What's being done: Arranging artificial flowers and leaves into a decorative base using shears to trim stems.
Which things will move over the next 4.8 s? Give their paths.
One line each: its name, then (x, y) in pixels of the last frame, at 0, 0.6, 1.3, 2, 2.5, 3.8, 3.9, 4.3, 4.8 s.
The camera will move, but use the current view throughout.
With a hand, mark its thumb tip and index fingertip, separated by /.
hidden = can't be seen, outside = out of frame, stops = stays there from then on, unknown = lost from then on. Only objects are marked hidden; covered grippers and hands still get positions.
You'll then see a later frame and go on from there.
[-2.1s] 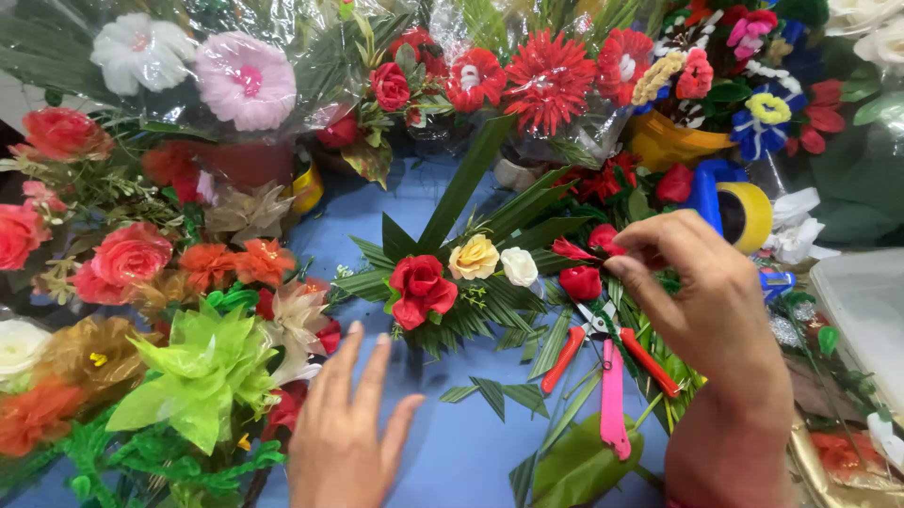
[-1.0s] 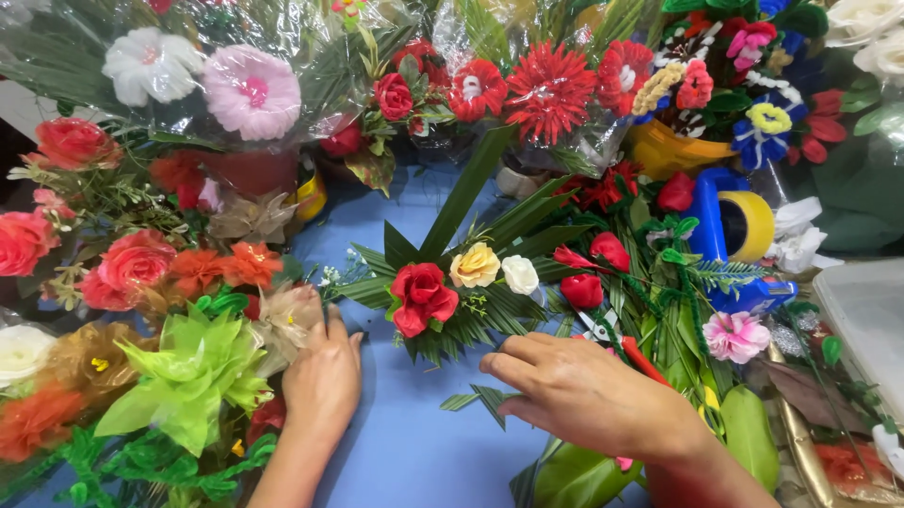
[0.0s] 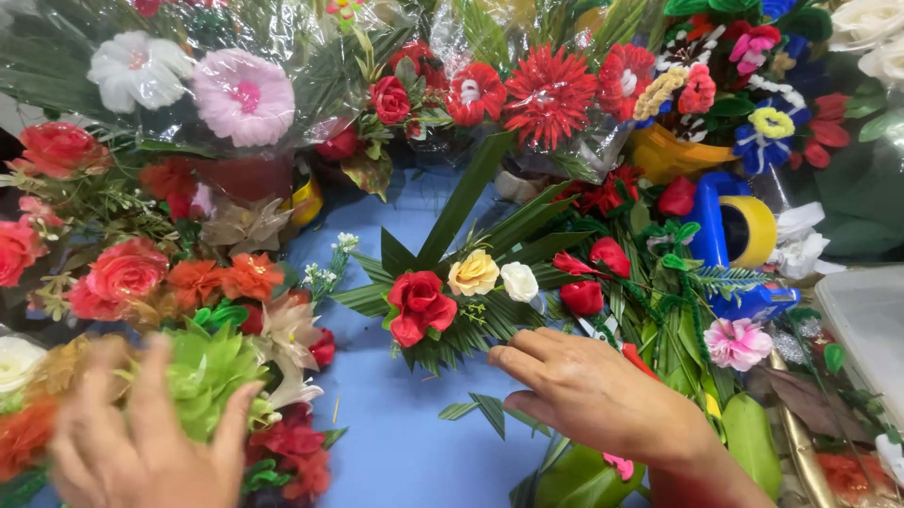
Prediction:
bunch of green, orange and beige mesh flowers: (205, 367) (289, 374) (250, 381) (284, 382) hidden (137, 333) (135, 337) (131, 356) (131, 356)
left hand: (265, 380)/(155, 337) (308, 422)/(259, 336) (278, 442)/(171, 348) (283, 429)/(233, 369) unknown
right hand: (504, 401)/(503, 372) (501, 396)/(495, 357) (504, 389)/(495, 352) (502, 390)/(496, 355) (502, 384)/(493, 346) (509, 382)/(503, 346) (510, 382)/(504, 345) (521, 372)/(512, 328) (548, 351)/(540, 307)

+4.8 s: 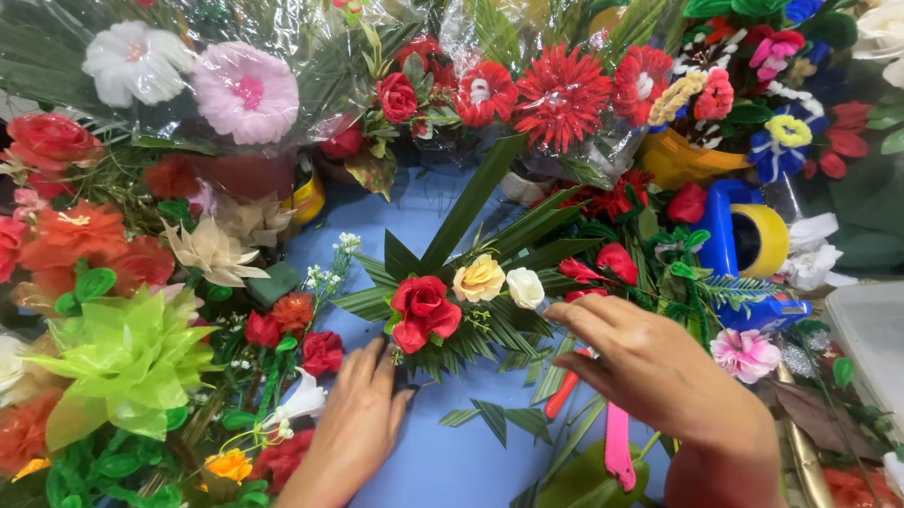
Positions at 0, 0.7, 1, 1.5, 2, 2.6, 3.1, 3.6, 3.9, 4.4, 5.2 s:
rose and palm leaf arrangement: (451, 302) (451, 302) (451, 302) (451, 302) (451, 302) (451, 302) (453, 302) (419, 300) (412, 297) stops
small red rosebud with green leaves: (616, 262) (616, 262) (616, 262) (616, 262) (614, 261) (611, 276) (611, 277) (611, 277) (611, 277) (608, 253) (600, 276)
red trumpet lily: (578, 271) (578, 271) (578, 271) (578, 271) (578, 271) (578, 271) (578, 271) (578, 271) (578, 271) (590, 227) (593, 216)
left hand: (411, 393)/(390, 346) (403, 371)/(377, 340) (389, 351)/(356, 341) (400, 357)/(377, 332) (409, 371)/(388, 348) (406, 373)/(395, 343) (413, 375)/(404, 317) (399, 362)/(384, 333) (397, 368)/(376, 318) stops
right hand: (559, 360)/(552, 315) (671, 298)/(668, 258) (678, 282)/(678, 250) (657, 282)/(656, 284) (634, 286)/(639, 270) (641, 280)/(643, 269) (571, 332)/(557, 303) (531, 348)/(523, 304) (523, 332)/(514, 289) (634, 292)/(635, 267) (649, 285)/(656, 266)

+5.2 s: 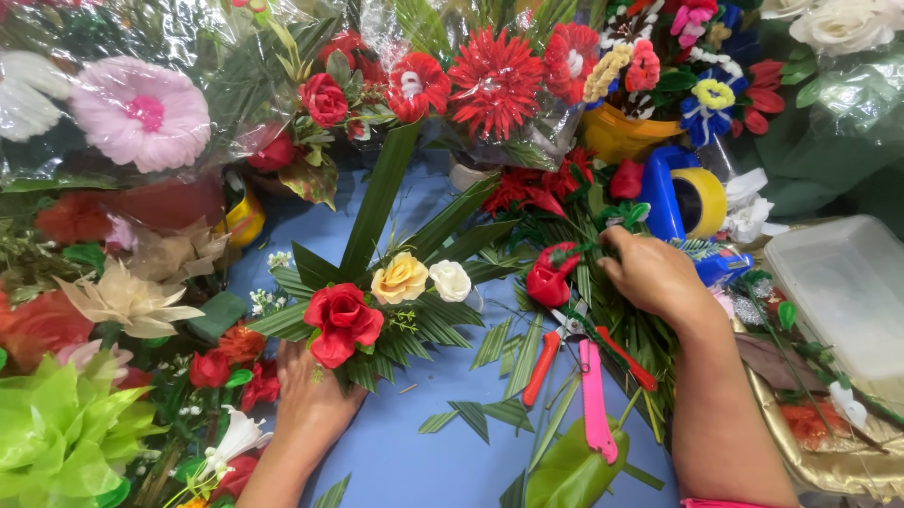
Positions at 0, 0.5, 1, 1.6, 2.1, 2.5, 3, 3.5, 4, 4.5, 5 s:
red trumpet lily: (542, 202) (527, 245) (531, 252) (531, 252) (531, 252) (531, 252) (552, 223) (621, 170) (605, 207) (595, 215) (595, 215)
left hand: (369, 383)/(340, 330) (370, 383)/(338, 329) (369, 382)/(338, 329) (369, 382)/(339, 328) (369, 383)/(341, 330) (367, 383)/(342, 331) (369, 381)/(341, 329) (371, 374)/(338, 324) (374, 374)/(335, 322) (368, 368)/(332, 320) (374, 363)/(346, 320)
right hand: (604, 263)/(608, 243) (656, 230)/(656, 205) (631, 245)/(621, 241) (564, 235)/(579, 219) (593, 220)/(598, 215) (583, 249)/(582, 237) (586, 240)/(592, 236) (647, 212)/(644, 208) (654, 224)/(652, 220) (593, 297)/(594, 290) (590, 279)/(578, 260)

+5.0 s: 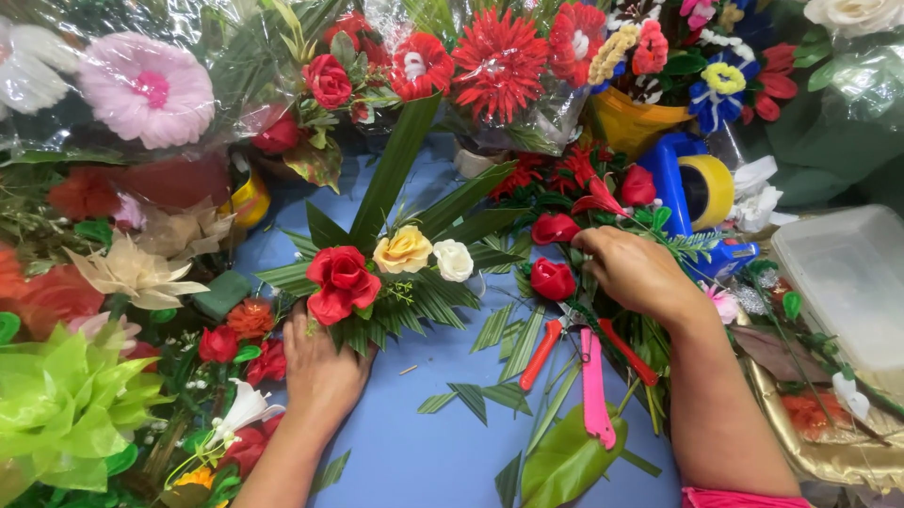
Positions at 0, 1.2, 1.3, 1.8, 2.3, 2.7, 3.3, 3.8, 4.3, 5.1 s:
red rosebud on green fuzzy stem: (552, 279) (586, 234) (595, 233) (540, 308) (479, 372) (450, 363) (437, 361) (441, 355) (446, 356) (456, 348)
small red rosebud with green leaves: (555, 229) (542, 245) stops
left hand: (374, 344)/(348, 302) (388, 358)/(347, 367) (392, 367)/(345, 363) (492, 425)/(477, 368) (507, 396)/(509, 380) (478, 384)/(485, 366) (473, 382)/(473, 348) (448, 376)/(452, 317) (457, 371)/(461, 323) (471, 380)/(465, 322)
right hand: (590, 265)/(579, 246) (588, 264)/(581, 225) (594, 264)/(587, 221) (561, 333)/(533, 282) (505, 377)/(471, 349) (492, 378)/(484, 336) (507, 367)/(524, 378) (514, 359)/(519, 377) (512, 373)/(507, 390) (522, 369)/(531, 391)

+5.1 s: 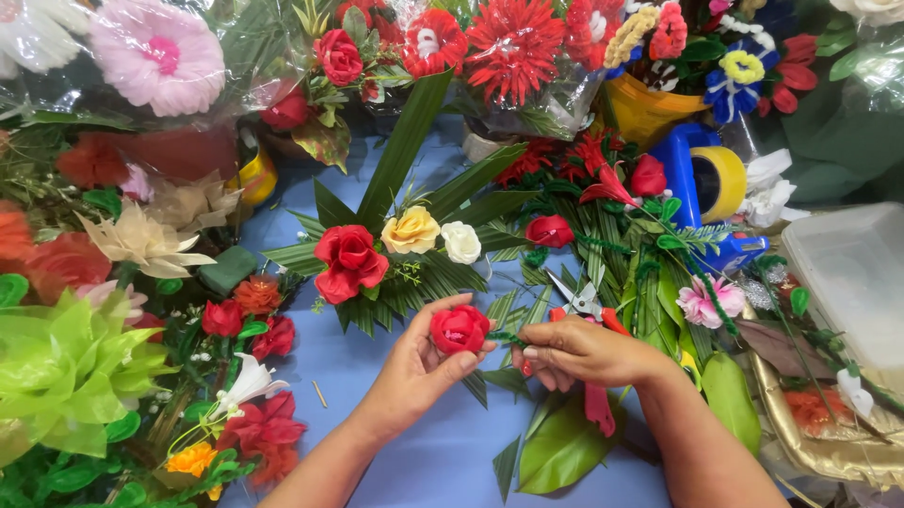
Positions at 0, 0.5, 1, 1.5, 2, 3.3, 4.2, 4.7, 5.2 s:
red rosebud on green fuzzy stem: (459, 329) (456, 323) (440, 336) (448, 361) (446, 330) (433, 329) (430, 336) (425, 327) (430, 333)
left hand: (474, 359)/(469, 302) (467, 356)/(463, 302) (479, 355)/(493, 336) (476, 365)/(491, 346) (470, 351)/(490, 338) (457, 341)/(477, 327) (450, 339)/(467, 320) stops
right hand: (525, 351)/(533, 374) (532, 337)/(529, 341) (517, 347)/(509, 353) (519, 348)/(513, 358) (517, 348)/(504, 355) (527, 289)/(503, 264) (572, 348)/(617, 336) (606, 321)/(615, 300) (608, 309)/(622, 320)

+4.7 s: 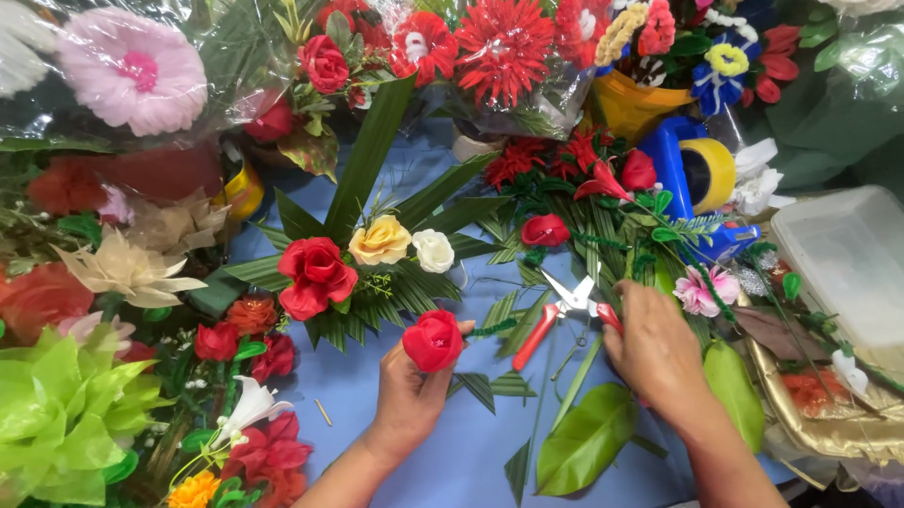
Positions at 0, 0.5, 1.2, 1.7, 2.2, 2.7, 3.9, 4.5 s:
red rosebud on green fuzzy stem: (432, 340) (437, 346) (444, 342) (470, 378) (500, 373) (523, 377) (376, 355) (410, 368)
red-handled pruning shears: (578, 301) (581, 293) (661, 234) (539, 329) (539, 322) (535, 320) (522, 370) (525, 363)
left hand: (459, 349)/(470, 330) (461, 354)/(471, 334) (461, 355)/(474, 336) (483, 413)/(512, 421) (492, 393)/(521, 397) (510, 401)/(512, 415) (426, 334)/(447, 331) (453, 348)/(476, 342)
right hand: (610, 321)/(617, 299) (610, 308)/(624, 318) (701, 267)/(703, 253) (565, 340)/(544, 329) (544, 346)/(527, 306) (506, 368)/(512, 303) (519, 413)/(499, 392) (517, 398)/(507, 386)

